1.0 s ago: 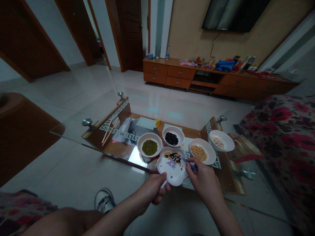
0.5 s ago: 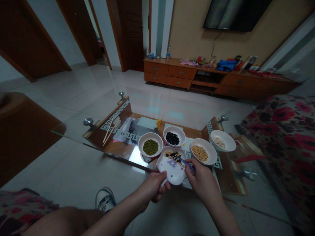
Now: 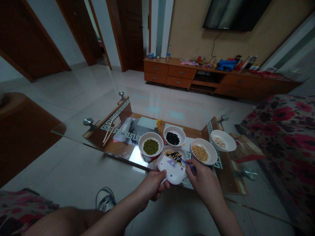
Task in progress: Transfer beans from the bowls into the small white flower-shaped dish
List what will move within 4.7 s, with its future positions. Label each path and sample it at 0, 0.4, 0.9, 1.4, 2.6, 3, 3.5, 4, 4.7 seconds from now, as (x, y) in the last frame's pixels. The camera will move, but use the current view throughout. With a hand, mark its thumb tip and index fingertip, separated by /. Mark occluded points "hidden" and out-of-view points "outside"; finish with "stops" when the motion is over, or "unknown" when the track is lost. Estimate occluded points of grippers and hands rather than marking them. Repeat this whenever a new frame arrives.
purple tweezers: (187, 164) (187, 164) (187, 164) (187, 164) (187, 164) (187, 164) (187, 164) (187, 163) (185, 149)
right hand: (188, 166)/(186, 163) (188, 166)/(184, 162) (187, 166)/(184, 162) (188, 166)/(184, 162) (188, 166)/(183, 163) (187, 166)/(183, 163) (187, 166)/(183, 162) (187, 166)/(183, 162) (185, 152)/(184, 146)

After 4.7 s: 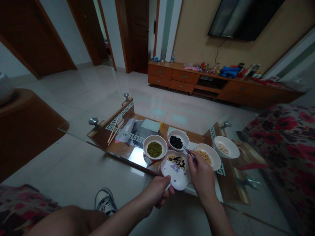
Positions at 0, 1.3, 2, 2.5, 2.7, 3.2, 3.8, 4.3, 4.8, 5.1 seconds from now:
purple tweezers: (190, 153) (190, 167) (189, 167) (190, 166) (192, 165) (190, 156) (193, 162) (190, 168) (187, 168) (185, 167)
right hand: (190, 156)/(188, 151) (190, 169)/(188, 167) (189, 169)/(187, 167) (190, 168)/(188, 166) (191, 167)/(189, 164) (190, 158)/(188, 154) (193, 164)/(191, 160) (190, 168)/(188, 166) (187, 170)/(184, 166) (186, 170)/(182, 167)

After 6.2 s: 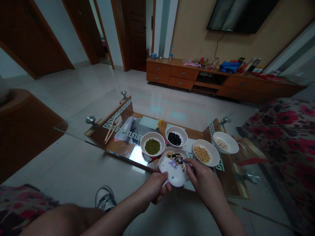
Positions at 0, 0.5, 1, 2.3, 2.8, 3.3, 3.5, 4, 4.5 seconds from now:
purple tweezers: (187, 163) (214, 158) (204, 162) (186, 167) stops
right hand: (187, 166)/(184, 161) (215, 161)/(214, 158) (201, 161)/(199, 159) (186, 169)/(183, 167) (184, 169)/(182, 167) (188, 170)/(185, 168) stops

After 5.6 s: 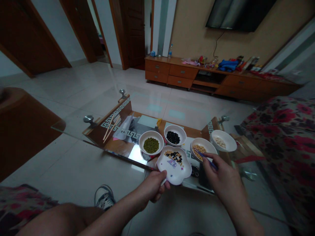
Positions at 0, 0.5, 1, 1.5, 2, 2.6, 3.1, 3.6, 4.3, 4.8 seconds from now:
purple tweezers: (206, 159) (191, 164) (190, 164) (189, 164) (189, 164) (188, 164) (188, 164) (188, 164) (189, 157) (190, 150)
right hand: (204, 159)/(203, 155) (192, 166)/(190, 165) (192, 167)/(189, 164) (191, 167)/(188, 165) (191, 167)/(188, 165) (190, 167)/(186, 165) (190, 166)/(186, 164) (190, 166)/(186, 164) (190, 161)/(187, 156) (190, 153)/(188, 147)

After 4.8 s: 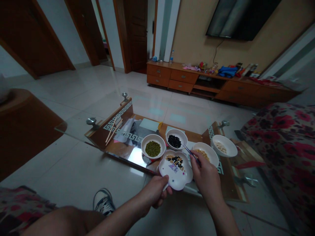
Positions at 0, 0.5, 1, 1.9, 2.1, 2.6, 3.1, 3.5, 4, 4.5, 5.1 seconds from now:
purple tweezers: (191, 154) (187, 166) (184, 168) (184, 168) (184, 168) (184, 167) (202, 162) (209, 160) (188, 169) stops
right hand: (192, 157)/(190, 152) (188, 168)/(185, 165) (185, 170)/(182, 167) (184, 170)/(181, 167) (184, 170)/(181, 167) (184, 169)/(181, 166) (203, 165)/(200, 161) (208, 163)/(207, 158) (190, 172)/(186, 169) stops

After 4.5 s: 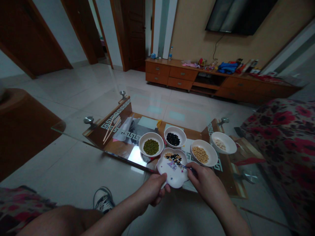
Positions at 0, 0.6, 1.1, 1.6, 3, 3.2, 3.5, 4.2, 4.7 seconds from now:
right hand: (188, 170)/(185, 169) (187, 169)/(183, 168) (187, 170)/(183, 167) (187, 165)/(183, 163) (192, 172)/(190, 173) stops

